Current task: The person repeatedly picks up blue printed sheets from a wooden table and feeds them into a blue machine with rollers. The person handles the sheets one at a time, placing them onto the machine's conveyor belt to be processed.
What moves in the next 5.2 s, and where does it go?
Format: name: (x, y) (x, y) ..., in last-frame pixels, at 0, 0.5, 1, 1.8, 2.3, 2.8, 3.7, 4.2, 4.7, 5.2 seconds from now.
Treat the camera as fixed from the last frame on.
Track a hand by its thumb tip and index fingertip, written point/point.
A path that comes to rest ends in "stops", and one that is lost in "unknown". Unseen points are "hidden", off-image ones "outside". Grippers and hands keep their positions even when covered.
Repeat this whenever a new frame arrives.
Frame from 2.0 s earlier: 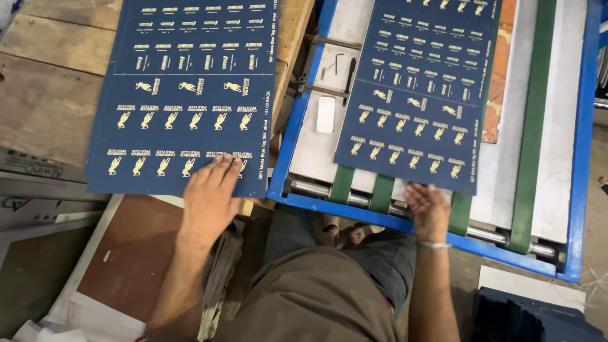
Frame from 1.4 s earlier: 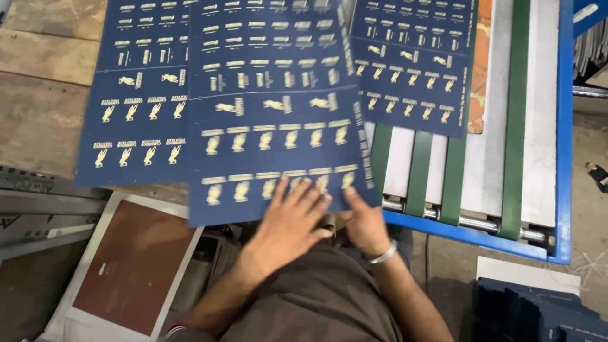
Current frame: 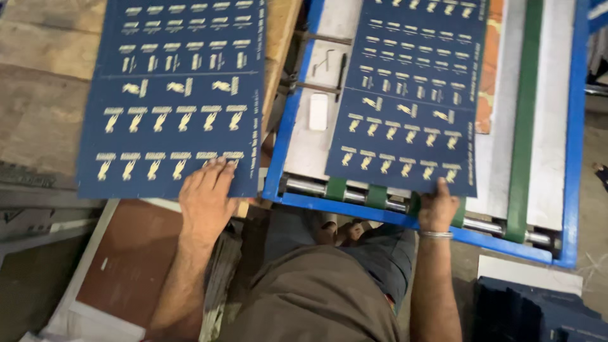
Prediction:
blue printed sheet: (409, 100) (589, 66) (589, 66) (589, 66) (589, 66) hidden hidden hidden hidden hidden
blue printed sheet: (179, 76) (261, 94) (385, 124) (421, 140) (408, 78) (408, 78) (408, 78) (408, 78) hidden hidden
blue printed sheet: hidden (185, 81) (185, 81) (185, 81) (185, 81) (255, 102) (401, 153) (405, 111) (420, 67) (420, 67)
blue printed sheet: hidden hidden hidden hidden hidden (178, 86) (178, 86) (178, 86) (186, 87) (341, 110)
left hand: (233, 192)/(231, 164) (247, 182)/(248, 158) (270, 191)/(252, 152) (244, 195)/(239, 164) (233, 200)/(233, 169) (332, 218)/(328, 182) (246, 190)/(234, 160) (238, 187)/(232, 161) (240, 179)/(242, 153) (273, 196)/(258, 163)
right hand: (439, 179)/(439, 179) (356, 201)/(348, 185) (423, 188)/(425, 187) (450, 226)/(460, 221) (414, 185)/(410, 183) (339, 197)/(327, 188) (449, 246)/(457, 236) (446, 189)/(448, 188) (371, 196)/(361, 184) (417, 192)/(425, 180)

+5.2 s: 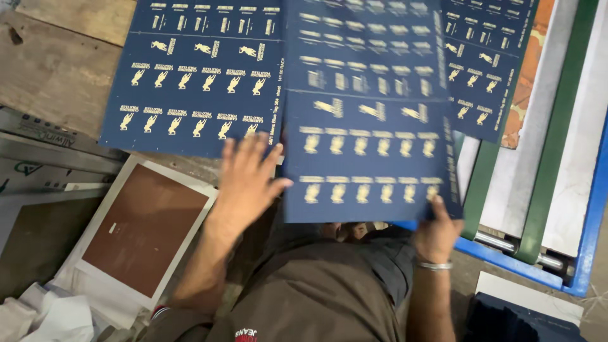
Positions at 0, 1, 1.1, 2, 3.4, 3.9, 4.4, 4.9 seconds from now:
blue printed sheet: (371, 103) (431, 126) (433, 118) (436, 58) (436, 58) hidden hidden hidden
blue printed sheet: (201, 57) (201, 57) (201, 57) (263, 87) (439, 101) (495, 1) stops
blue printed sheet: hidden hidden hidden (145, 90) (145, 90) (248, 59) (412, 107) (441, 151)
left hand: (290, 181)/(280, 145) (271, 165)/(264, 138) (271, 165)/(264, 137) (352, 219)/(350, 185) (251, 168)/(249, 138) (281, 170)/(287, 146) (277, 164)/(261, 122) (258, 169)/(259, 132)
right hand: (435, 198)/(445, 187) (469, 217)/(478, 212) (468, 205)/(476, 200) (371, 178)/(367, 170) (467, 190)/(467, 188) (369, 198)/(362, 180) (444, 191)/(448, 185) (451, 251)/(465, 245)

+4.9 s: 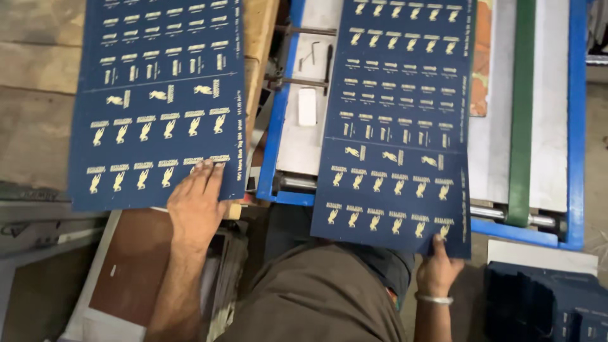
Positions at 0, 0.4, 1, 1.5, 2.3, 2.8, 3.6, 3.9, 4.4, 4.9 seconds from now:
blue printed sheet: (391, 147) (389, 126) (329, 73) (329, 73) (329, 73) (329, 73) hidden hidden hidden hidden
blue printed sheet: (160, 85) (160, 85) (163, 101) (315, 107) (386, 155) (388, 108) (331, 29) stops
blue printed sheet: hidden hidden hidden (159, 114) (159, 114) (159, 114) (259, 111) (375, 103) (385, 151) (389, 111)
left hand: (227, 198)/(219, 164) (225, 197)/(220, 169) (215, 186)/(212, 162) (297, 283)/(308, 261) (276, 292)/(282, 255) (222, 202)/(211, 171) (307, 231)/(294, 189) (228, 190)/(204, 158) (227, 195)/(218, 168) (226, 196)/(217, 169)
right hand: (437, 236)/(449, 228) (438, 205)/(448, 199) (369, 193)/(362, 185) (397, 183)/(402, 170) (446, 244)/(453, 235) (447, 181)/(448, 174) (353, 184)/(355, 169) (441, 183)/(454, 172) (438, 237)/(450, 229) (436, 187)/(442, 180)

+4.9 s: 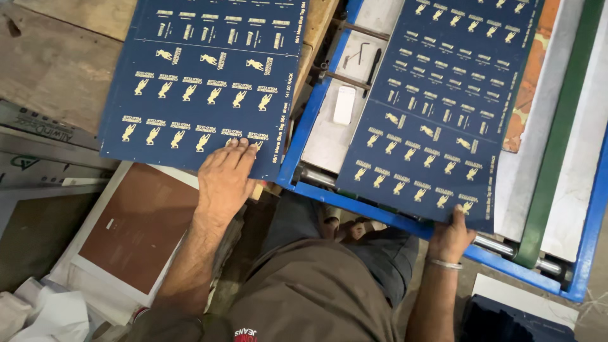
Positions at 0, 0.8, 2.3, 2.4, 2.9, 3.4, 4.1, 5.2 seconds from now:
blue printed sheet: (429, 123) (513, 3) (513, 3) (513, 3) hidden hidden hidden hidden
blue printed sheet: (206, 62) (296, 89) (446, 112) (449, 100) (529, 95) (529, 95) (529, 95) hidden
blue printed sheet: hidden (212, 42) (212, 42) (212, 42) (247, 82) (391, 121) (437, 150) (459, 38)
blue printed sheet: hidden hidden hidden hidden (232, 47) (232, 47) (232, 47) (278, 84)
left hand: (256, 173)/(254, 144) (335, 225)/(331, 183) (256, 158)/(259, 131) (253, 160)/(259, 133) (276, 175)/(284, 155) (303, 177)/(290, 132) (248, 160)/(253, 134) (330, 227)/(325, 183)
right hand: (457, 209)/(464, 203) (369, 190)/(366, 184) (458, 191)/(453, 186) (455, 188)/(450, 191) (390, 213)/(380, 195) (447, 204)/(455, 209) (460, 239)/(468, 233) (368, 187)/(371, 171)

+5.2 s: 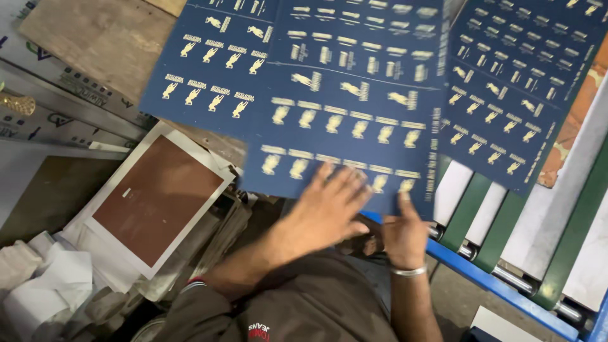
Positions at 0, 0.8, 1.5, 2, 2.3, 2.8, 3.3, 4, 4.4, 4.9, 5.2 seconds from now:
blue printed sheet: (351, 84) (457, 180) (485, 131) (540, 87) (540, 87) (540, 87) (540, 87) hidden hidden hidden hidden
blue printed sheet: (209, 57) (209, 57) (209, 57) (326, 78) (390, 103) (475, 170) (472, 160) (582, 60) stops
blue printed sheet: hidden hidden hidden (282, 45) (282, 45) (282, 45) (282, 45) (312, 54) (339, 76) (427, 128) (467, 177)
left hand: (364, 228)/(365, 186) (296, 164)/(297, 134) (289, 160)/(294, 135) (355, 207)/(363, 182) (336, 199)/(335, 157) (292, 163)/(298, 128) (286, 159)/(293, 138) (293, 162)/(302, 140) (359, 224)/(361, 185) (298, 173)/(299, 142) (289, 148)/(297, 133)
right hand: (403, 197)/(407, 182) (466, 285)/(478, 281) (475, 226)/(473, 224) (379, 216)/(369, 195) (439, 211)/(442, 200) (492, 277)/(502, 270) (484, 264)/(493, 257) (408, 217)/(400, 204) (392, 197)/(385, 193) (478, 230)/(488, 221) (479, 285)/(489, 277)

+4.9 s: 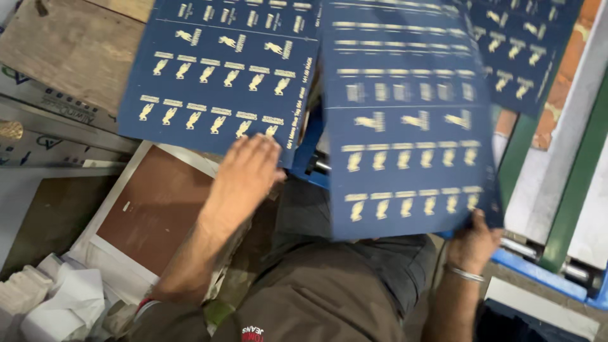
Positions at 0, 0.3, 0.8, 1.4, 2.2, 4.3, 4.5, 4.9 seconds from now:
blue printed sheet: (410, 112) (458, 158) (474, 115) (442, 8) stops
blue printed sheet: (223, 57) (223, 57) (223, 57) (284, 74) (461, 138) (468, 37) stops
blue printed sheet: hidden hidden hidden (156, 75) (228, 48) (261, 4) (238, 25) (323, 89)
left hand: (280, 176)/(277, 145) (269, 151)/(275, 135) (274, 161)/(273, 128) (336, 185)/(343, 163) (245, 112)/(243, 112) (314, 75)/(307, 46) (283, 88)/(273, 73) (394, 171)/(390, 146)
right hand: (476, 210)/(485, 200) (482, 265)/(492, 256) (494, 204)/(493, 206) (373, 203)/(366, 187) (481, 237)/(498, 233) unknown

